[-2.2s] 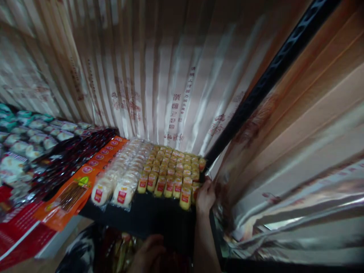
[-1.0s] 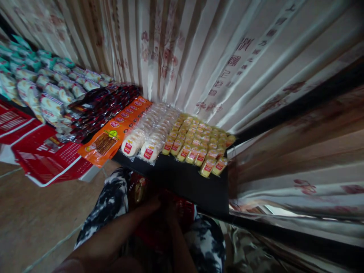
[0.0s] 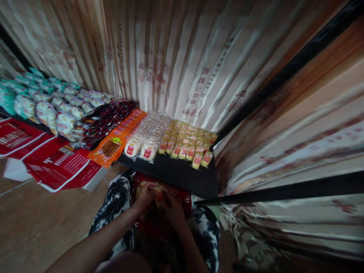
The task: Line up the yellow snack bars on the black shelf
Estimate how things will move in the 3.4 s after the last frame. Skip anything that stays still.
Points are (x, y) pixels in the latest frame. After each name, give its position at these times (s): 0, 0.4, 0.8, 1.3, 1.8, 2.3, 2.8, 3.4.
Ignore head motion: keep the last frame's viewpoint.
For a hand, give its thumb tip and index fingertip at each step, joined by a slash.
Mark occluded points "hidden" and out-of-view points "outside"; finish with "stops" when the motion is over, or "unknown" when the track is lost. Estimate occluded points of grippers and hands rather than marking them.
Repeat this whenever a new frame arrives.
yellow snack bar with red label: (159, 196) (172, 188) (189, 170) (194, 162) (221, 141) (219, 143) (217, 146) (216, 146)
left hand: (156, 191)/(156, 187) (172, 184)/(172, 176) (187, 165)/(189, 156) (193, 156)/(194, 150) (220, 141)/(225, 135) (219, 142)/(223, 139) (216, 140)/(218, 140) (196, 182)/(206, 183)
right hand: (163, 200)/(162, 192) (177, 193)/(174, 185) (208, 168)/(212, 163) (206, 160)/(209, 154) (209, 161)/(215, 156) (207, 160)/(211, 156) (207, 161)/(211, 156) (212, 164)/(212, 158)

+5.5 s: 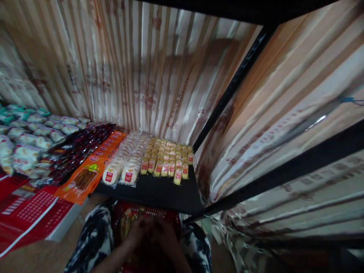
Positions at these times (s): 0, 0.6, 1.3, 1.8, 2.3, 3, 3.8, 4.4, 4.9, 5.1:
yellow snack bar with red label: hidden (168, 190) (192, 157) (194, 158) (193, 159) (193, 162) (193, 162) hidden hidden hidden
yellow snack bar with red label: (178, 175) (178, 175) (178, 175) (178, 175) (178, 175) (180, 168) (185, 174) (191, 158) (195, 163) (194, 163)
left hand: (153, 223)/(151, 224) (167, 188)/(167, 182) (192, 158)/(193, 153) (194, 160)/(195, 156) unknown
right hand: (154, 224)/(152, 223) (180, 195)/(179, 185) (194, 171)/(196, 164) (192, 170)/(194, 164) (189, 169)/(192, 163) (192, 173)/(192, 168) (188, 180)/(189, 174) (194, 178)/(198, 171) (187, 182)/(187, 174) (187, 182)/(186, 175)

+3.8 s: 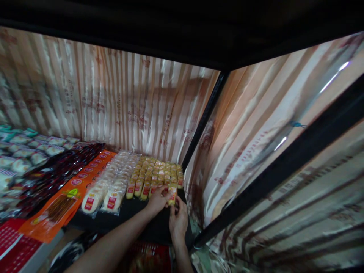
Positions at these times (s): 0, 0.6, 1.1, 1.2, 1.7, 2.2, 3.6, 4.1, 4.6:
yellow snack bar with red label: (172, 196) (178, 177) (183, 182) (183, 182) (182, 185) (181, 188) stops
left hand: (170, 192)/(169, 188) (177, 178)/(179, 172) (183, 182)/(185, 176) (182, 182)/(184, 177) (180, 180)/(181, 177) (172, 206)/(180, 206) unknown
right hand: (174, 203)/(175, 196) (181, 200)/(185, 192) (174, 205)/(174, 195) stops

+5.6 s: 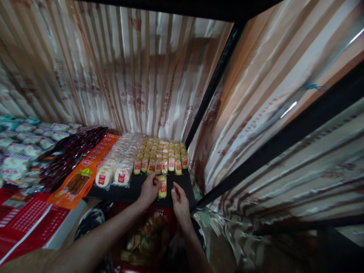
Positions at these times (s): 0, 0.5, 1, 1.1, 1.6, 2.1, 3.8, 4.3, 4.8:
yellow snack bar with red label: (163, 187) (176, 168) (183, 161) (182, 162) (180, 164) (178, 166) stops
left hand: (160, 183)/(160, 174) (172, 164)/(173, 158) (186, 161)/(188, 157) (185, 162)/(188, 158) (185, 163)/(186, 159) (175, 186)/(183, 185) (154, 217)/(153, 214) (152, 222)/(149, 221) (150, 238)/(150, 231)
right hand: (173, 190)/(172, 184) (177, 179)/(177, 171) (178, 180)/(175, 173) (180, 180)/(177, 173) stops

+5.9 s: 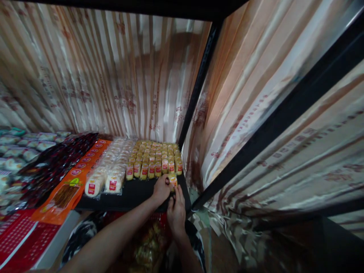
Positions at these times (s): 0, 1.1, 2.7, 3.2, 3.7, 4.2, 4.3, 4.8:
yellow snack bar with red label: (173, 182) (180, 170) stops
yellow snack bar with red label: hidden hidden hidden hidden hidden (137, 236) (139, 235) (139, 220)
left hand: (170, 185)/(171, 181) (179, 173)/(181, 170) unknown
right hand: (173, 198)/(175, 186) (176, 184)/(177, 173) (134, 245)/(130, 234) (132, 239)/(129, 231) (140, 230)/(138, 227) (143, 228)/(143, 224) (144, 227)/(145, 224) (147, 217)/(148, 215)

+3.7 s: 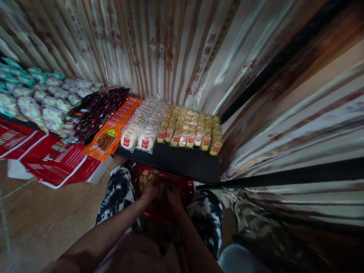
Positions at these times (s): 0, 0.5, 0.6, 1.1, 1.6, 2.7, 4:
yellow snack bar with red label: hidden (167, 189) (169, 189) (171, 179) (175, 176) (201, 149) (198, 143)
right hand: (165, 186)/(163, 183) (174, 188)/(173, 184) (176, 187)/(175, 185) (182, 182)/(180, 179) (184, 182)/(184, 175) (200, 154)/(204, 152) (202, 153)/(198, 147)

